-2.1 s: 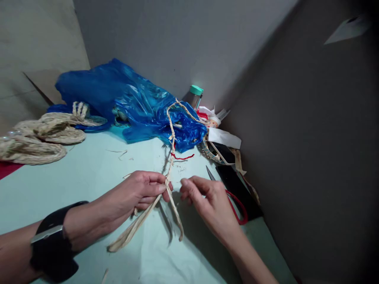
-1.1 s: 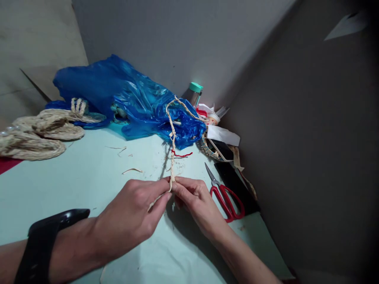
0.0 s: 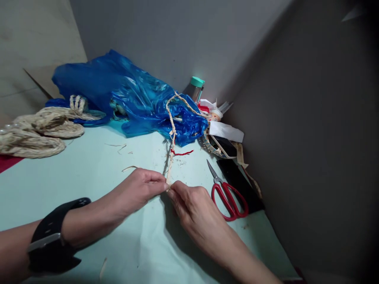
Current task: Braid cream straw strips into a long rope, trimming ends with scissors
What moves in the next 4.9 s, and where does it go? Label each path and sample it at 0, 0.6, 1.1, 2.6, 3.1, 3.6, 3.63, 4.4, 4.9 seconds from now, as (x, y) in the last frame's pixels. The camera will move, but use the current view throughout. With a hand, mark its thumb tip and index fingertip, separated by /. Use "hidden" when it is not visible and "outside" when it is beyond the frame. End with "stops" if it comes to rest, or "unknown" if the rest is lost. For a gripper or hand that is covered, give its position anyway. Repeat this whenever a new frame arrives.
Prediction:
braided cream straw rope: (171, 162) (170, 161) (171, 164) (168, 150) (167, 144) stops
red-handled scissors: (223, 190) (223, 190) (223, 190) (217, 183) (195, 193) (189, 192) (188, 192) (181, 177) (195, 167)
left hand: (168, 187)/(165, 198) (171, 184)/(172, 194) (170, 191)/(176, 193) (166, 177)/(169, 173) (161, 175)/(168, 163) (161, 177)/(166, 164) (161, 177)/(166, 165) (163, 174)/(165, 166) (163, 171)/(163, 164)
right hand: (172, 193)/(177, 207) (162, 213)/(164, 223) (173, 184)/(169, 189) (220, 195)/(225, 178) (187, 211)/(190, 182) (181, 211)/(180, 187) (183, 208)/(180, 186) (181, 187)/(175, 175) (199, 171)/(191, 160)

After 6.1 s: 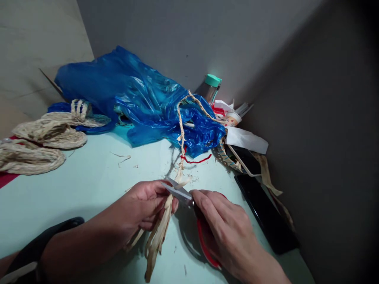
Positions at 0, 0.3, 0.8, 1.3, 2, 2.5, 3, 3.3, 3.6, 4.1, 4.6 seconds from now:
braided cream straw rope: (181, 166) (182, 167) (181, 166) (182, 169) (182, 181) (180, 186) (181, 186) (183, 191) (181, 192) (182, 190) (184, 190)
red-handled scissors: (197, 210) (198, 210) (201, 213) (197, 214) (234, 195) (235, 209) (240, 213) stops
left hand: (183, 197)/(176, 203) (180, 202)/(177, 204) (180, 206)/(180, 203) (184, 204)/(182, 209) (184, 213)/(180, 224) (182, 229)/(171, 235) (182, 233)/(179, 240) (178, 231)/(175, 229) (168, 226)/(163, 249) (155, 278)/(174, 256) (188, 230)/(186, 225)
right hand: (204, 210)/(189, 196) (208, 211)/(192, 198) (198, 229)/(194, 200) (202, 218)/(189, 199) (234, 195)/(229, 180) (242, 214)/(233, 198) (176, 220)/(174, 229) (179, 218)/(186, 246) (178, 219)/(176, 253) (175, 230)/(162, 235) (179, 229)/(173, 250)

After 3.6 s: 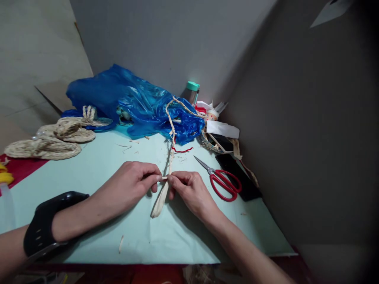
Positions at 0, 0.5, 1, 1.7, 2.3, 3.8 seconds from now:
left hand: (163, 177)/(161, 192) (158, 213)/(171, 207) (177, 178)/(176, 180) (170, 182)/(170, 187) (170, 180)/(170, 184) (177, 183)/(173, 183)
right hand: (170, 177)/(171, 196) (168, 177)/(160, 185) (171, 176)/(168, 189) (176, 186)/(172, 187) (174, 180)/(177, 197) (179, 188)/(172, 180)

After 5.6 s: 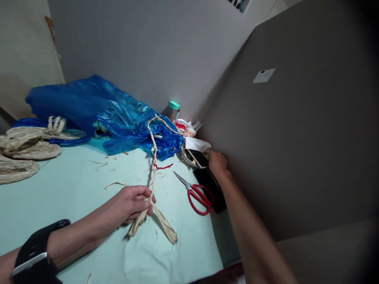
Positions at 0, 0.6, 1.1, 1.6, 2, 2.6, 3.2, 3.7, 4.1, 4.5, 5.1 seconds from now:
braided cream straw rope: (154, 174) (154, 176) (154, 176) (154, 174) (152, 174) (153, 174) (153, 175) (143, 171) (148, 170) (159, 150) (156, 147)
loose cream straw strip: hidden (187, 192) (170, 204) (155, 206) (174, 209) (178, 215) (174, 224) (164, 219) (167, 227) (162, 178) (169, 172)
left hand: (158, 202)/(155, 203) (155, 203)/(157, 203) (156, 202)/(156, 203) (160, 200)/(151, 203) (157, 200)/(151, 202) (155, 196)/(150, 201) (158, 200)/(150, 204) (144, 196)/(131, 201) (152, 194)/(140, 196) (164, 159)/(154, 169) (163, 174)/(163, 178)

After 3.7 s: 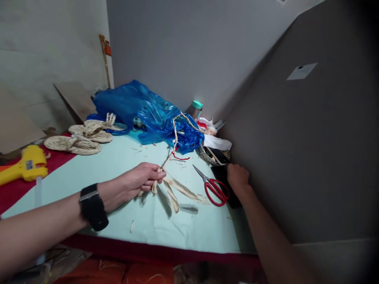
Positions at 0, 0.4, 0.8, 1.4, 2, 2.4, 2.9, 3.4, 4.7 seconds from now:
braided cream straw rope: (169, 156) (173, 156) (183, 141) (179, 139) (176, 131) (180, 142) (178, 145) (184, 144) (181, 156)
loose cream straw strip: (185, 191) (185, 196) (184, 164) (193, 162) (193, 164) (194, 171) (151, 194) (161, 183) (235, 160)
yellow hot glue gun: (30, 164) (30, 164) (30, 164) (30, 164) (30, 164) (30, 164) (53, 164) (74, 163) (59, 165)
left hand: (169, 175)/(160, 177) (175, 175)/(166, 175) (187, 149)/(177, 156) (183, 162)/(184, 166) (187, 157)/(181, 158) (176, 148)/(169, 153) (175, 155)/(168, 159) (179, 153)/(171, 158) (186, 175)/(183, 176)
right hand: (227, 171)/(228, 170) (186, 172)/(184, 174) (186, 166)/(188, 172) (195, 167)/(195, 170) (196, 170)/(195, 173) (204, 170)/(202, 179) (111, 202)/(112, 194) (133, 183)/(133, 182) (182, 181)/(180, 177)

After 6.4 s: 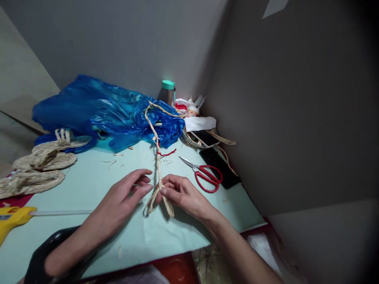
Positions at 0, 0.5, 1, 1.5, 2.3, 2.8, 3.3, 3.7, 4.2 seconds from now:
braided cream straw rope: (159, 163) (158, 164) (157, 163) (154, 161) (158, 164) (157, 160) (155, 154) (156, 155) (155, 151)
red twist tie: (167, 154) (167, 154) (167, 154) (167, 154) (167, 154) (167, 154) (159, 149) (160, 147) (154, 142)
left hand: (154, 186)/(155, 180) (160, 192)/(155, 203) (160, 193)/(152, 207) (156, 190)/(151, 202) (145, 177)/(147, 185) (162, 154)/(161, 151) (159, 153)/(158, 148) (160, 154)/(161, 150) (158, 158)/(159, 158)
right hand: (158, 190)/(160, 193) (164, 196)/(166, 204) (165, 222)/(153, 206) (153, 191)/(152, 200) (160, 189)/(161, 206) (148, 193)/(157, 206) (165, 153)/(163, 155) (166, 145)/(163, 147) (152, 147)/(152, 142)

